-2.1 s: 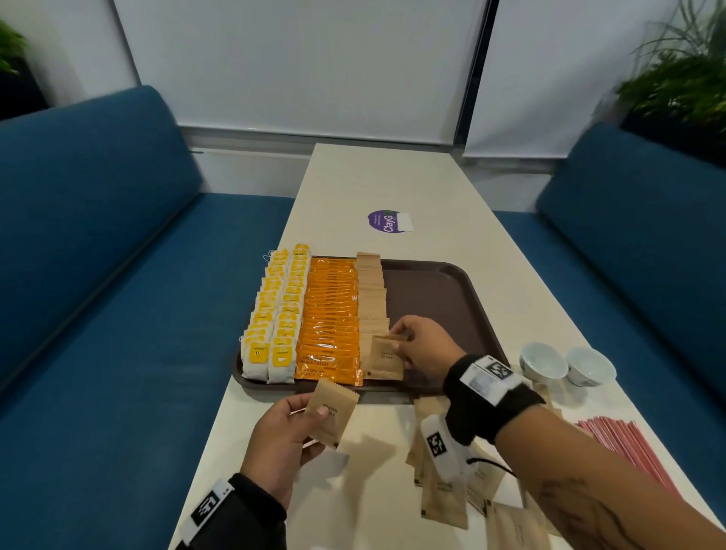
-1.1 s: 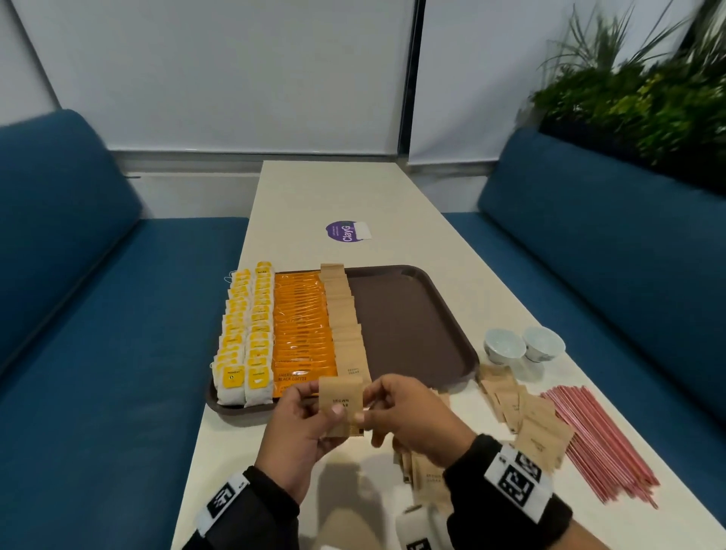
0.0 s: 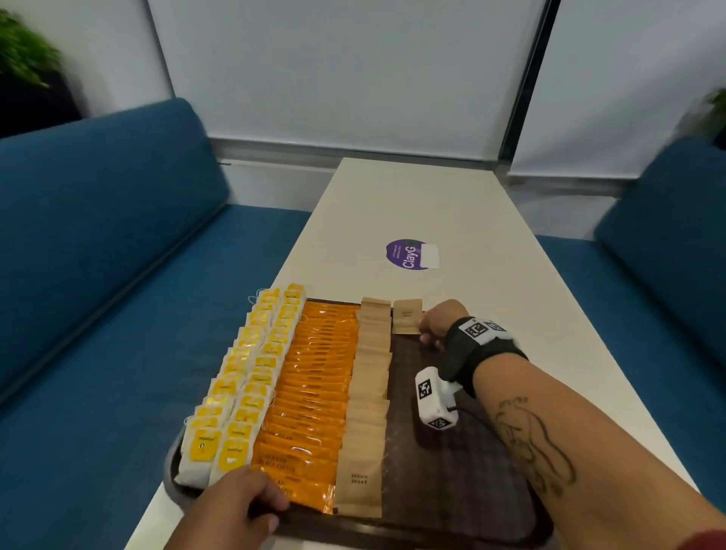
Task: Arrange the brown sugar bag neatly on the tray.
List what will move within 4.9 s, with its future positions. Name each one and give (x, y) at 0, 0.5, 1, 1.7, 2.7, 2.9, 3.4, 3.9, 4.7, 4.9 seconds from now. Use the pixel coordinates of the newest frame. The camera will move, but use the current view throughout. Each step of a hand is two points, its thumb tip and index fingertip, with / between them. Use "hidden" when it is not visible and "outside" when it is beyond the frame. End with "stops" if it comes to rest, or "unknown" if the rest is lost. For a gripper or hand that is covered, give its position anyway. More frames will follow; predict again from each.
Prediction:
stack of brown sugar packets: outside outside outside outside (436, 544) (436, 548) outside (446, 536) (381, 514) (371, 517)
left hand: (286, 509)/(294, 497) (288, 503)/(291, 491) outside outside/(445, 533) outside/(442, 542) outside outside outside outside outside
right hand: (416, 330)/(418, 332) (424, 309)/(429, 315) outside outside outside outside outside outside outside outside

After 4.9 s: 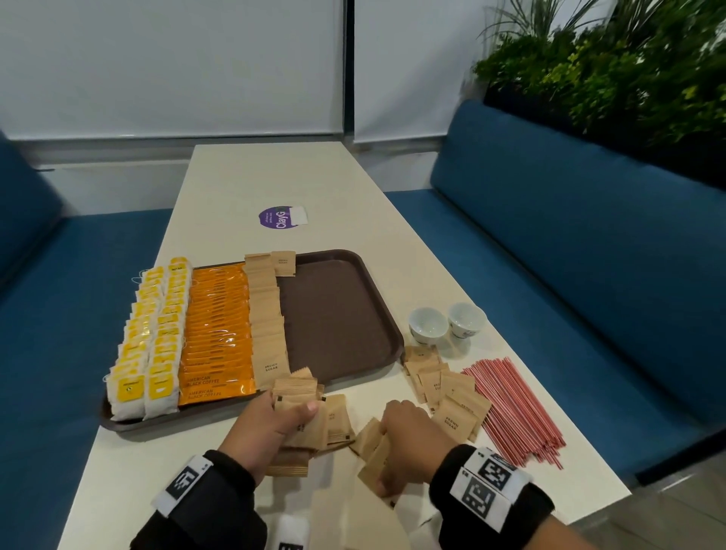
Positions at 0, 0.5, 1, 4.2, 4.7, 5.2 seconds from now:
stack of brown sugar packets: (297, 414) (290, 422) (289, 426) (254, 391) (257, 390) (260, 395)
small bunch of brown sugar packets: (374, 456) (384, 459) (328, 425) hidden hidden hidden
brown sugar packet: hidden hidden hidden (288, 262) (284, 263) (268, 256)
left hand: (315, 402)/(314, 388) (308, 412)/(307, 400) (305, 418)/(306, 404) (265, 378)/(245, 375) (265, 362)/(249, 360) (245, 352)/(260, 348)
right hand: (381, 489)/(383, 423) (383, 475)/(380, 443) (326, 442)/(339, 424) (298, 263)/(301, 266) (295, 264)/(301, 267) (271, 399)/(277, 363)

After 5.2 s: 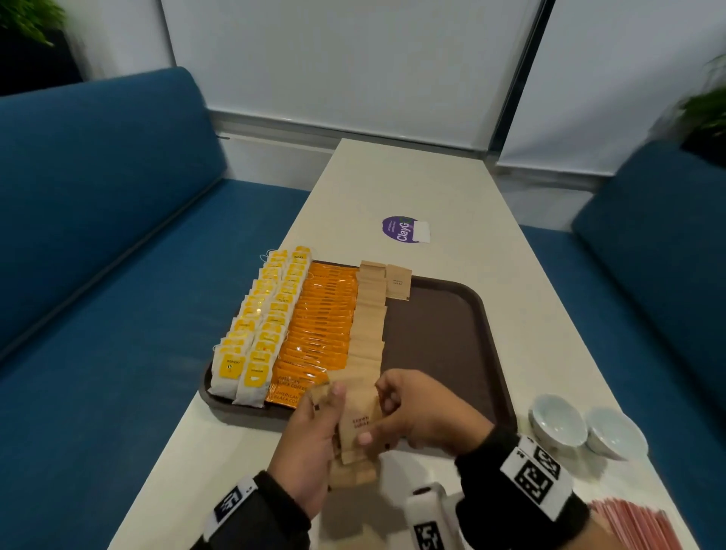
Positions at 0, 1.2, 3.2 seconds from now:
stack of brown sugar packets: (345, 433) (329, 419) (333, 407)
brown sugar packet: (361, 422) (400, 287) hidden
left hand: (346, 383)/(358, 379) (319, 390)/(320, 384) (353, 454)/(343, 388)
right hand: (357, 447)/(373, 407) (410, 296)/(408, 301) (407, 294)/(411, 300)

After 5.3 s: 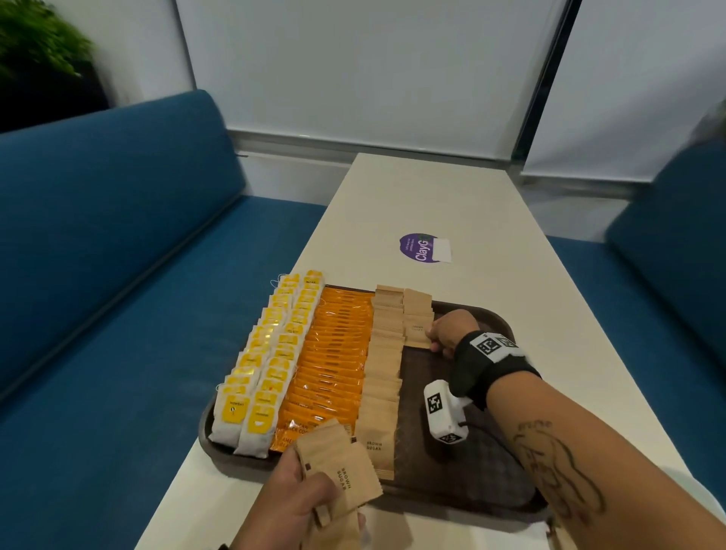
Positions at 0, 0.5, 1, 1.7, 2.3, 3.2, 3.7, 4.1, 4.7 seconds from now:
stack of brown sugar packets: hidden (341, 478) (358, 522) (354, 515) (347, 496) (368, 506) (363, 517) (368, 477) (363, 471)
brown sugar packet: hidden (355, 483) (390, 536) (456, 388) (418, 340) (421, 360) (421, 360) hidden hidden
brown sugar packet: hidden hidden hidden hidden hidden outside (426, 489) (428, 347) (418, 345)
right hand: (428, 332)/(430, 329) (423, 332)/(425, 331) (391, 545)/(416, 541) (468, 377)/(464, 378) (418, 332)/(425, 328) outside/(410, 509) (431, 483)/(440, 480) (437, 346)/(438, 342) (430, 337)/(430, 346)

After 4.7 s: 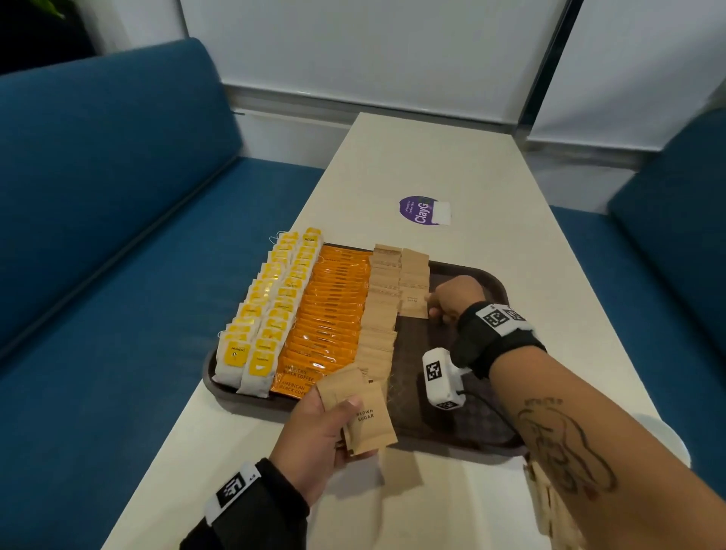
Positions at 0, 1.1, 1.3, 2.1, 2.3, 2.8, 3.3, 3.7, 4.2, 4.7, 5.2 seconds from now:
stack of brown sugar packets: (357, 409) (348, 410) (343, 408) (348, 409) (353, 420) (358, 436) (356, 414) (351, 412) (367, 421) (359, 431) (342, 414)
brown sugar packet: hidden (423, 330) (420, 310) (412, 311) (412, 311) (412, 311) hidden hidden hidden hidden hidden
brown sugar packet: hidden hidden hidden hidden (368, 421) (400, 428) (422, 308) (412, 314) (412, 323) (412, 323) hidden
brown sugar packet: hidden hidden hidden hidden hidden hidden hidden hidden hidden (404, 416) (413, 322)
left hand: (358, 397)/(359, 372) (345, 405)/(355, 376) (340, 401)/(349, 375) (353, 406)/(355, 377) (376, 422)/(370, 382) (357, 419)/(370, 403) (354, 404)/(356, 381) (349, 403)/(351, 381) (371, 411)/(369, 388) (357, 420)/(371, 396) (340, 400)/(350, 380)
right hand: (426, 295)/(426, 303) (430, 338)/(429, 335) (424, 314)/(427, 317) (401, 330)/(412, 334) (369, 429)/(390, 410) (411, 434)/(419, 431) (431, 310)/(430, 317) (415, 313)/(423, 320) (400, 389)/(415, 382) (414, 418)/(426, 411) (420, 321)/(424, 327)

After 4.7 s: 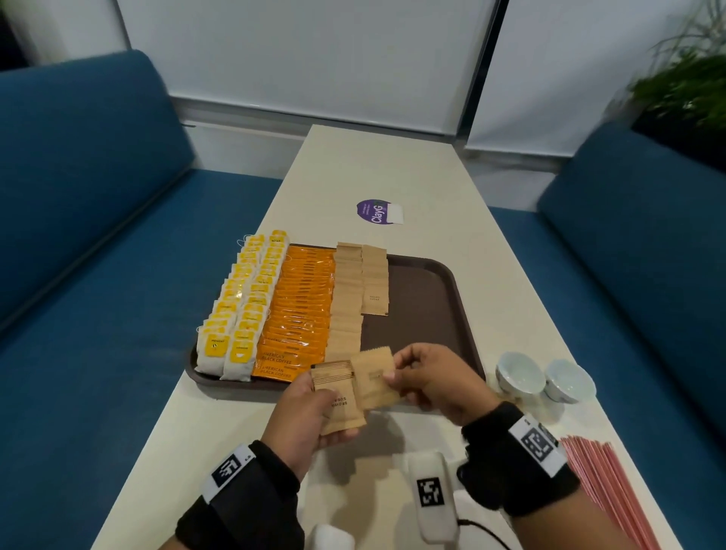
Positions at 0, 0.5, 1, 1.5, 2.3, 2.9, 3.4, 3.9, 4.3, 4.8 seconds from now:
stack of brown sugar packets: (337, 397) (320, 386) (322, 382) (341, 396) (327, 391) (333, 378) (329, 384) hidden hidden hidden
brown sugar packet: (374, 378) (376, 305) (375, 305) (375, 304) (375, 304) (375, 304) (375, 304) hidden hidden hidden
brown sugar packet: hidden hidden hidden (351, 396) (387, 303) (359, 314) (405, 297) (375, 310) stops
brown sugar packet: hidden hidden hidden hidden hidden hidden hidden (331, 388) (340, 379) (375, 373)
left hand: (334, 387)/(344, 366) (317, 374)/(325, 357) (320, 371)/(325, 355) (345, 379)/(350, 361) (325, 389)/(335, 372) (334, 376)/(323, 350) (327, 381)/(319, 355) (328, 391)/(322, 357) (335, 382)/(328, 355) (360, 377)/(355, 380)
right hand: (383, 378)/(392, 371) (382, 305)/(386, 309) (379, 304)/(387, 310) (363, 387)/(383, 371) (398, 309)/(397, 312) (366, 322)/(364, 313) (410, 293)/(408, 292) (372, 304)/(381, 305) (364, 336)/(375, 335) (376, 383)/(383, 385)

